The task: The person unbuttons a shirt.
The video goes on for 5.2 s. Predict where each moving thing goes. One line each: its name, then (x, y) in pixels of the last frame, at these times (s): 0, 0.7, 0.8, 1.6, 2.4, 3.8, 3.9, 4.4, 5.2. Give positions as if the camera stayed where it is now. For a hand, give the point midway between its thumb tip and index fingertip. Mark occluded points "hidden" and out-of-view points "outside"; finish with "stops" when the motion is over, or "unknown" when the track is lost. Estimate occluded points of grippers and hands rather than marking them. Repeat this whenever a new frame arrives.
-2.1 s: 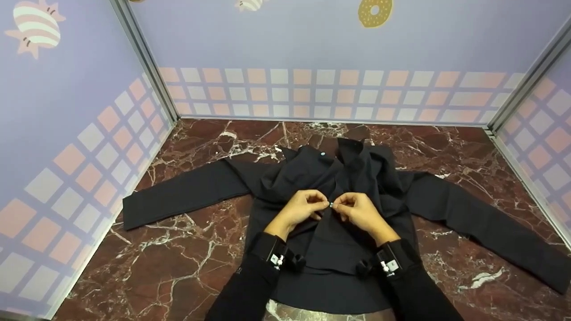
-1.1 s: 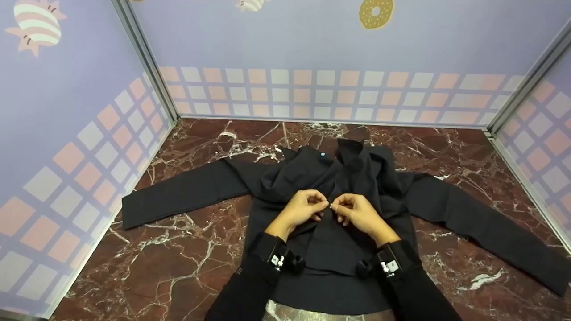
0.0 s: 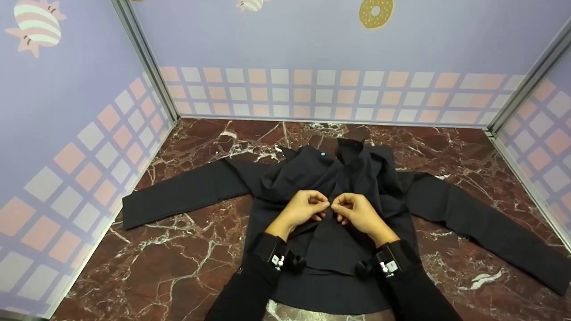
black button-up shirt: (328, 218) (329, 221) (329, 221) (335, 223) (335, 227) (334, 228) (334, 229) (335, 228) (335, 212)
left hand: (326, 200) (328, 203) (327, 203) (327, 217) (316, 192) (301, 203) (302, 201) (293, 196) (297, 115)
right hand: (328, 203) (327, 206) (327, 206) (344, 220) (348, 198) (356, 209) (359, 205) (362, 197) (382, 133)

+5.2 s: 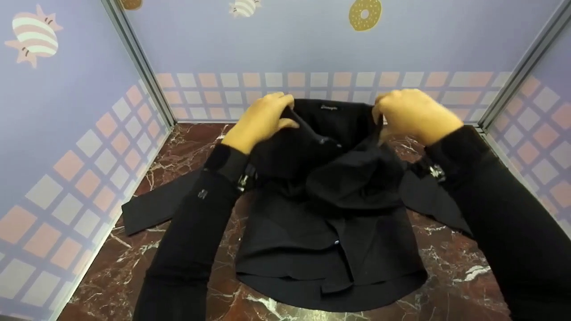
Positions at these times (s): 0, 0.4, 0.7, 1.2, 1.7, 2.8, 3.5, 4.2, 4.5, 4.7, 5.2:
left hand: (291, 117) (293, 117) (292, 127) (292, 120) (295, 140) (275, 179) (281, 217) (268, 291) (282, 272) (281, 184) (258, 152)
right hand: (373, 132) (358, 126) (358, 130) (349, 111) (344, 140) (357, 177) (339, 199) (360, 289) (335, 263) (348, 171) (378, 161)

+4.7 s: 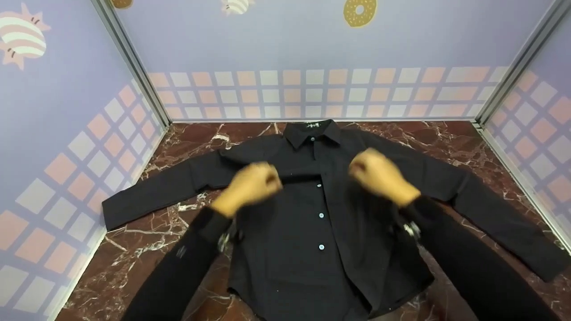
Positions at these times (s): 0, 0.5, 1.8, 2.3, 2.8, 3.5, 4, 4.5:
left hand: (278, 184) (254, 151) (314, 196) (314, 223) (289, 172) (301, 177) unknown
right hand: (345, 170) (375, 158) unknown

